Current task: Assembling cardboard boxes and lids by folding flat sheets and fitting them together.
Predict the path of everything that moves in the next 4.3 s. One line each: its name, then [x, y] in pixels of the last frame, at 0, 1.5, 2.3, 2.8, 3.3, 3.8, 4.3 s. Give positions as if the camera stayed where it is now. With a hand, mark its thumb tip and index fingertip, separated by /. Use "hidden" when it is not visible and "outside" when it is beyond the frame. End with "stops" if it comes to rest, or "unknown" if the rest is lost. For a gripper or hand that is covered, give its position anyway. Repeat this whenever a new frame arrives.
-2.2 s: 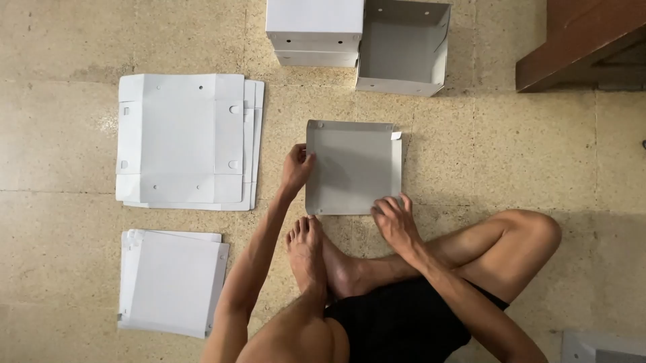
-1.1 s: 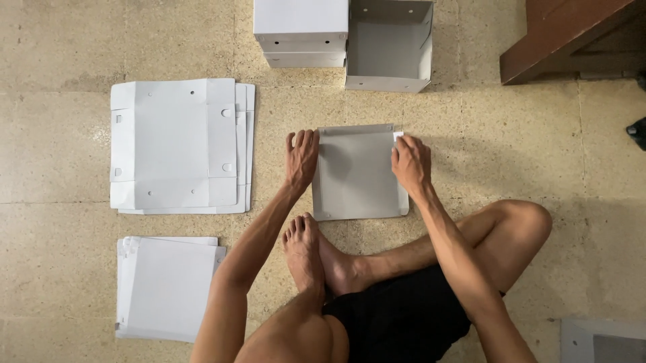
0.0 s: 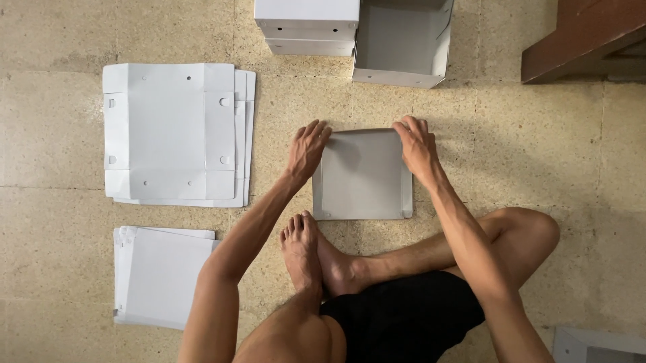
shallow grey and white cardboard lid: [362, 174] [359, 178] [378, 176] [378, 178] [375, 177] [374, 179] [373, 185]
left hand: [322, 136]/[331, 131] [363, 168]/[361, 135] [349, 190]/[333, 184] [340, 158]/[335, 134] [332, 143]/[338, 137] [334, 137]/[336, 129] [337, 144]/[340, 145]
right hand: [407, 140]/[395, 128] [368, 151]/[390, 128] [354, 144]/[374, 118] [372, 148]/[385, 132] [404, 142]/[411, 136] [402, 138]/[403, 133] [405, 144]/[403, 146]

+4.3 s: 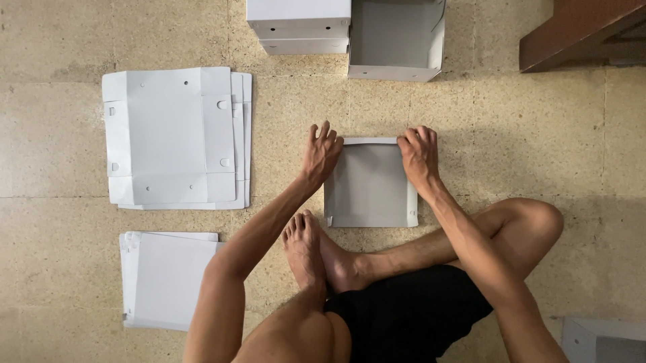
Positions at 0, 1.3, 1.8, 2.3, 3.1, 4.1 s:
left hand: [333, 144]/[336, 145] [337, 158]/[341, 144] [338, 156]/[338, 145] [327, 153]/[330, 154] [335, 142]/[324, 136] [325, 141]/[328, 132]
right hand: [402, 141]/[400, 143] [394, 162]/[397, 143] [391, 164]/[396, 143] [388, 164]/[383, 138] [349, 139]/[354, 122] [408, 137]/[406, 125]

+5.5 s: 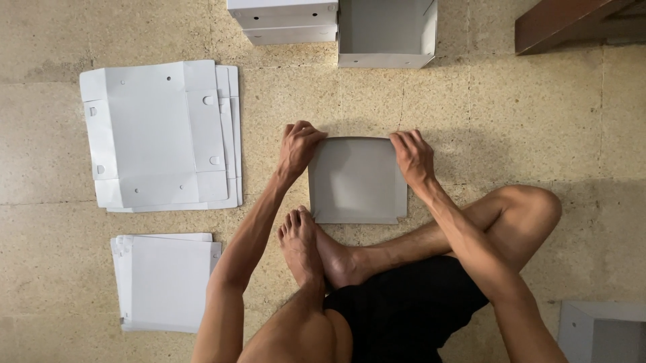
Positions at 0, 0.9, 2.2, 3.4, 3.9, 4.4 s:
shallow grey and white cardboard lid: [357, 180] [356, 182] [360, 165] [368, 172] [365, 172] [368, 183]
left hand: [323, 137]/[329, 137] [339, 166]/[348, 141] [312, 147]/[311, 146] [339, 127]/[339, 125] [335, 127]/[340, 120] [334, 149]/[337, 144]
right hand: [396, 140]/[391, 138] [349, 169]/[353, 139] [365, 139]/[396, 107] [416, 141]/[418, 143] [404, 141]/[411, 132] [403, 154]/[401, 154]

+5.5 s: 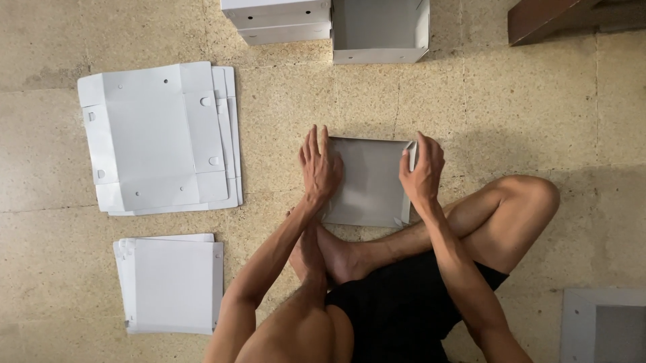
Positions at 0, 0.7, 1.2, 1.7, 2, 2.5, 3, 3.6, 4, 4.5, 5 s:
shallow grey and white cardboard lid: [368, 182] [357, 165] [342, 142] [332, 155] [336, 155] [343, 143] [342, 144] [338, 140] stops
left hand: [336, 157]/[324, 127] [331, 118]/[330, 111] [391, 111]/[400, 111] [386, 182]/[389, 181] [381, 193]/[382, 183] [372, 189]/[377, 187] [375, 186]/[374, 188] [373, 183]/[375, 179] stops
right hand: [405, 152]/[416, 133] [411, 141]/[412, 141] [372, 192]/[378, 193] [399, 171]/[397, 175] [391, 173]/[390, 175] [390, 179]/[391, 179] [389, 178]/[388, 186] [385, 175]/[385, 182] stops

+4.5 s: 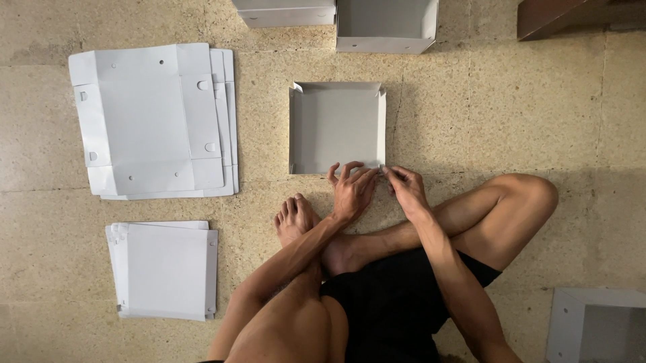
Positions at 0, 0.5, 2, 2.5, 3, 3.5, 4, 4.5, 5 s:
shallow grey and white cardboard lid: [337, 128] [336, 127] [333, 129] [330, 134] [328, 133] [331, 136] [330, 135] [329, 135] [333, 146]
right hand: [383, 168]/[381, 176] [382, 168]/[381, 174] [381, 173]/[376, 178] [382, 173]/[377, 175] [377, 174]/[380, 177] [376, 173]/[382, 184] [375, 174]/[381, 186] [375, 173]/[379, 184] [379, 184]/[384, 198]

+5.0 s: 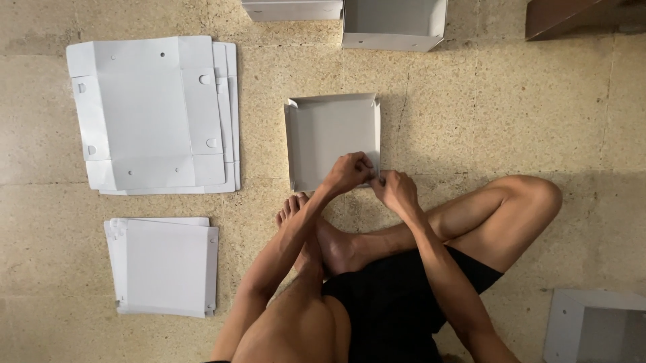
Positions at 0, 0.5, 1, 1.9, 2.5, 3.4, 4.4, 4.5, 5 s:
left hand: [369, 174]/[370, 169] [378, 108]/[370, 104] [375, 107]/[377, 107] [372, 115]/[378, 111] [375, 117]/[376, 113] [364, 121]/[371, 115] stops
right hand: [380, 180]/[384, 194] [392, 118]/[389, 127] [385, 108]/[383, 117] [383, 109]/[378, 119] [383, 113]/[378, 114] [372, 113]/[375, 118] stops

